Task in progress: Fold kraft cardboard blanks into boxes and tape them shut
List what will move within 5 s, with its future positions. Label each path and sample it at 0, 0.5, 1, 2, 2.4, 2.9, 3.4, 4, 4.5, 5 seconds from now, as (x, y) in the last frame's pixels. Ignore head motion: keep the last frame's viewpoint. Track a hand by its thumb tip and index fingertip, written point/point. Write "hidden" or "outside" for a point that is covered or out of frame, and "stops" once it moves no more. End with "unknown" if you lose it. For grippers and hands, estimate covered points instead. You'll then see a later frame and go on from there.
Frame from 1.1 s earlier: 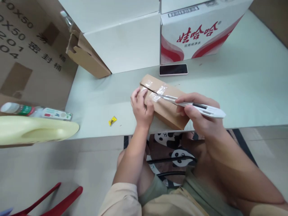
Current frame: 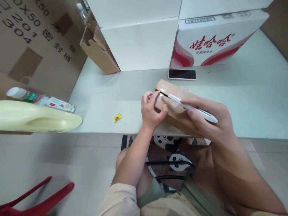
kraft cardboard box: (176, 108) (181, 109) (179, 104) (180, 104) (175, 101) (143, 83) (156, 84) (176, 92) (171, 87) (173, 88)
white utility knife: (191, 109) (211, 112) (266, 118) (266, 135) outside (211, 99) (207, 98) stops
left hand: (166, 105)/(159, 92) (166, 104)/(158, 94) (163, 99)/(156, 89) (163, 100)/(157, 90) (155, 96)/(149, 88) (124, 96)/(126, 96) (130, 93)/(139, 94) (155, 100)/(162, 103) (151, 98)/(141, 92) (159, 101)/(143, 86)
right hand: (186, 111)/(179, 105) (208, 108)/(195, 109) outside/(273, 125) (262, 132)/(242, 137) outside (193, 108)/(195, 104) (179, 104)/(174, 91) (196, 108)/(193, 91) (186, 106)/(185, 97) (179, 105)/(186, 95)

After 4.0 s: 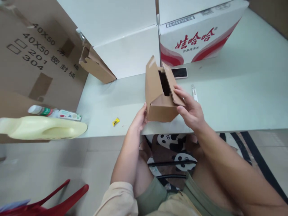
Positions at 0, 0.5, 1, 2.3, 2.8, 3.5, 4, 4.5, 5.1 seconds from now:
kraft cardboard box: (161, 93) (160, 88) (162, 88) (155, 106) (152, 108) (164, 128) (159, 100) (190, 78) (249, 38)
left hand: (146, 102)/(154, 104) (140, 101)/(133, 97) (145, 104)/(133, 91) unknown
right hand: (175, 107)/(172, 91) (175, 105)/(174, 97) (168, 104)/(175, 94) (204, 96)/(193, 102) (198, 94)/(190, 103) (181, 103)/(178, 102) (189, 100)/(185, 104) unknown

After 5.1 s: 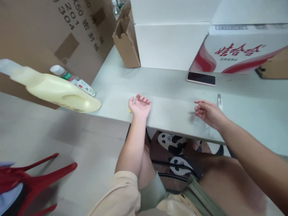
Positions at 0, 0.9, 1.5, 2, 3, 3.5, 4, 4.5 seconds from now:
kraft cardboard box: (127, 45) (127, 45) (165, 87) (188, 100) (185, 101) (183, 80) (186, 95) (177, 100)
left hand: (133, 96)/(138, 96) (113, 97)/(114, 97) (119, 89)/(123, 89) (154, 86)/(160, 84) (163, 87)/(164, 84) (160, 87)/(166, 98) (174, 102)/(171, 100) (182, 103)/(186, 97)
right hand: (196, 105)/(196, 104) (127, 52)/(124, 43) (187, 86)/(182, 86) (213, 103)/(216, 94) (223, 106)/(223, 94) (201, 110)/(206, 93) (210, 105)/(203, 99) (213, 110)/(216, 101)

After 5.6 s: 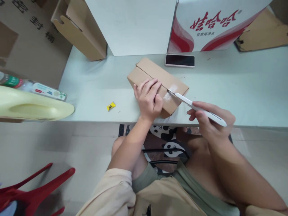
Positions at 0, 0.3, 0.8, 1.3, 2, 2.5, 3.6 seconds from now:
kraft cardboard box: (158, 85) (158, 85) (159, 85) (159, 84) (159, 84) (159, 83) (152, 79)
white utility knife: (198, 109) (197, 110) (203, 114) (198, 111) (193, 110) (203, 113) (185, 82)
left hand: (158, 94)/(161, 84) (159, 95)/(162, 84) (159, 93)/(161, 83) (158, 92)/(160, 82) (160, 91)/(160, 86) (160, 90)/(159, 86) (128, 86)/(132, 86)
right hand: (196, 113)/(191, 106) (191, 112)/(187, 108) (199, 114)/(192, 112) (191, 113)/(185, 110) (190, 112)/(183, 108) (196, 113)/(189, 111) (165, 102)/(166, 93)

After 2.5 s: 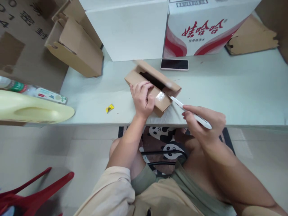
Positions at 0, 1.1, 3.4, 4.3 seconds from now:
kraft cardboard box: (153, 86) (149, 83) (150, 81) (153, 109)
white utility knife: (189, 112) (183, 99) stops
left hand: (153, 92)/(154, 88) (125, 89)/(129, 89) (124, 89)/(124, 85) (123, 95)/(125, 97)
right hand: (186, 112)/(180, 110) (161, 104)/(161, 95) (182, 87)/(175, 85) (185, 83)/(183, 83)

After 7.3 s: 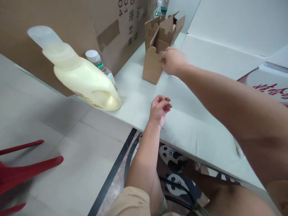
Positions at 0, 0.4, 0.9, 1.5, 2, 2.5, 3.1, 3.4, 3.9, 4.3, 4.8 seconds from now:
kraft cardboard box: (155, 55) (203, 101) (233, 125) (228, 124) (225, 124) (227, 124) (227, 125) (218, 119) (218, 100) (229, 106) (226, 117)
left hand: (169, 101)/(162, 101) (164, 97)/(164, 97) (222, 111)/(218, 112) (219, 113)/(212, 111) (221, 120)/(221, 103) (220, 120)/(223, 113) (224, 120)/(219, 113) (211, 112)/(210, 108) (198, 106)/(198, 107) (200, 115)/(202, 118) (208, 122)/(204, 115)
right hand: (159, 66)/(159, 62) (254, 113)/(241, 112) unknown

